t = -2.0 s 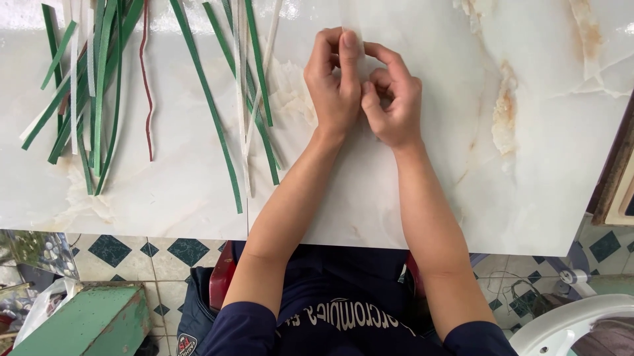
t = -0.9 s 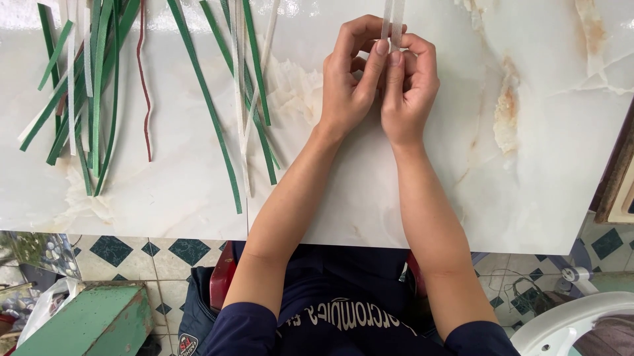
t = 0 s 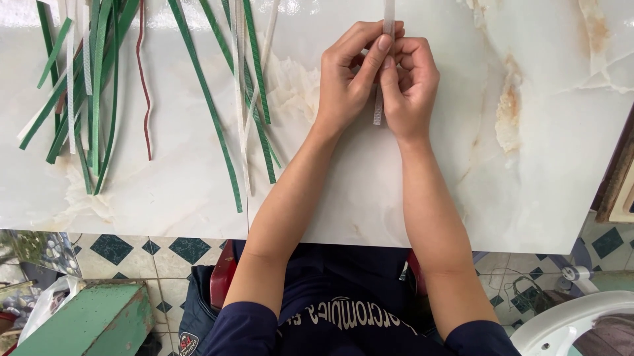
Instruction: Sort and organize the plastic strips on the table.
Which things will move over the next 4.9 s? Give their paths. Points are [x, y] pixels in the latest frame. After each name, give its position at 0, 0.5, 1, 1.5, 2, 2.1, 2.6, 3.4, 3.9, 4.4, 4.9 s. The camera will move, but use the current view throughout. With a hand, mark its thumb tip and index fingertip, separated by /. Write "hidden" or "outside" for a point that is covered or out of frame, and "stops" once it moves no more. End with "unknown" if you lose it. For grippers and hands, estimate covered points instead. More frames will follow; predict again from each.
translucent white plastic strip: [389, 18] [396, 28] [422, 19] [458, 22] [506, 63] [497, 69] [466, 74] [447, 81] [518, 83] [510, 39] [512, 46]
translucent white plastic strip: [387, 30] [387, 12] [374, 18] [428, 47] [454, 28] [452, 29] [437, 30] [430, 25] [429, 30] [424, 24] [415, 15]
left hand: [386, 40]/[400, 28] [387, 39]/[397, 30] [393, 48]/[373, 69] [402, 67]/[409, 54] [391, 45]/[390, 38] [379, 36]/[377, 19] [356, 21]/[356, 27] [340, 19]/[347, 18] [387, 48]/[381, 61] [372, 30]/[372, 44] [378, 31]/[377, 45]
right hand: [385, 56]/[386, 56] [388, 52]/[386, 66] [389, 60]/[388, 81] [432, 47]/[422, 63] [441, 46]/[405, 38] [451, 47]/[406, 34] [421, 48]/[397, 91] [413, 54]/[395, 85] [415, 51]/[392, 89] [393, 62]/[383, 51] [408, 48]/[410, 30]

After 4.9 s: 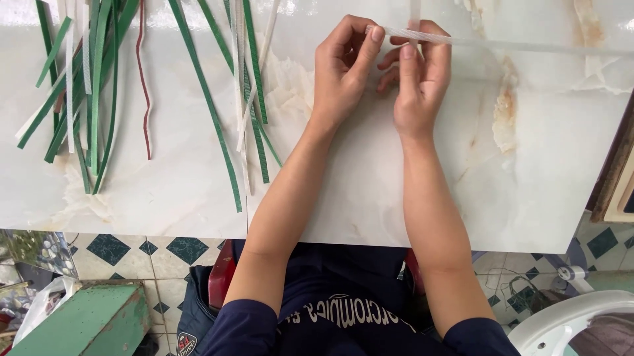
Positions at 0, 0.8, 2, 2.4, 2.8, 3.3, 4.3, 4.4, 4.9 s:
translucent white plastic strip: [510, 45] [508, 42] [508, 67] [509, 40] [509, 42] [500, 44] [511, 53] [538, 58] [586, 34]
translucent white plastic strip: [415, 15] [423, 21] [431, 27] [432, 21] [434, 20] [431, 15] outside outside outside
left hand: [379, 31]/[377, 44] [369, 26]/[375, 41] [369, 27]/[376, 38] [370, 31]/[370, 51] [352, 24]/[367, 40] [380, 41]/[371, 44] [383, 43]/[374, 26] [383, 43]/[373, 26] [398, 66]/[391, 55]
right hand: [408, 47]/[410, 30] [423, 41]/[416, 15] [442, 42]/[423, 38] [433, 42]/[419, 32] [436, 41]/[420, 34] [432, 42]/[422, 36] [431, 41]/[430, 38] [433, 41]/[431, 36] [434, 41]/[423, 26]

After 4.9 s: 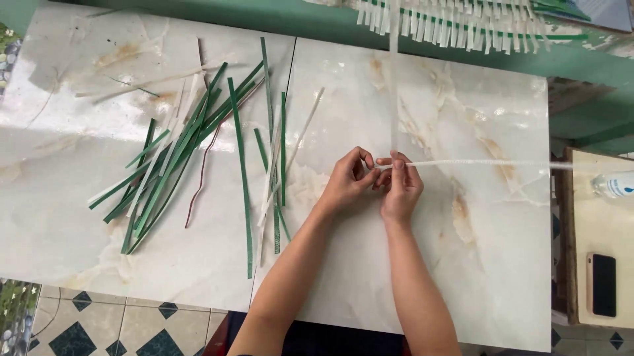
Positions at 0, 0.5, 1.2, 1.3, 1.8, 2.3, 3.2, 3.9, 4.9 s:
translucent white plastic strip: [485, 162] [498, 156] [479, 143] [482, 149] [479, 154] [482, 142] [484, 149] [395, 110] [405, 119]
translucent white plastic strip: [394, 79] [386, 94] [370, 76] [371, 73] [370, 81] [373, 74] [380, 91] [383, 115] [391, 116]
right hand: [399, 160]/[392, 152] [398, 163]/[393, 153] [398, 164]/[395, 154] [399, 165]/[395, 154] [406, 165]/[394, 154] [407, 163]/[395, 153] [400, 164]/[395, 155] [386, 165]/[397, 153] [390, 160]/[387, 154]

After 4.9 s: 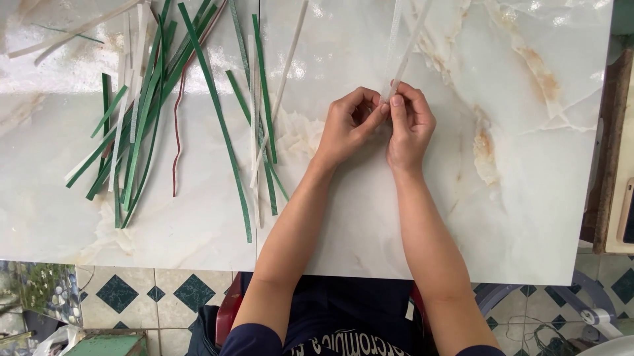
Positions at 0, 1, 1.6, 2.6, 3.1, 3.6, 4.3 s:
translucent white plastic strip: [414, 38] [392, 35] [391, 51] [417, 27] [480, 53] outside outside
translucent white plastic strip: [394, 35] [383, 35] [379, 51] [379, 30] [422, 34] outside outside
left hand: [388, 111]/[384, 111] [385, 104]/[383, 99] [379, 96]/[381, 94] [376, 96]/[388, 96] [382, 100]/[394, 86] [371, 96]/[387, 82] [386, 111]/[386, 116]
right hand: [395, 97]/[391, 89] [392, 98]/[390, 91] [388, 98]/[386, 93] [377, 105]/[373, 103] [388, 101]/[385, 99] [386, 98]/[380, 93] [397, 100]/[391, 104]

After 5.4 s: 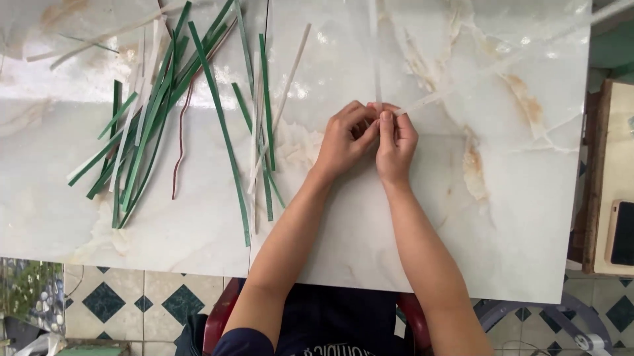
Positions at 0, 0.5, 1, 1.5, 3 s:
translucent white plastic strip: [495, 67] [409, 48] [400, 56] [404, 56] [432, 84]
translucent white plastic strip: [374, 40] [406, 49] [397, 56] [400, 56] [432, 84]
right hand: [386, 109]/[374, 107] [390, 109]/[380, 100] [384, 111]/[375, 109] [383, 111]/[379, 107] [391, 112]/[391, 117]

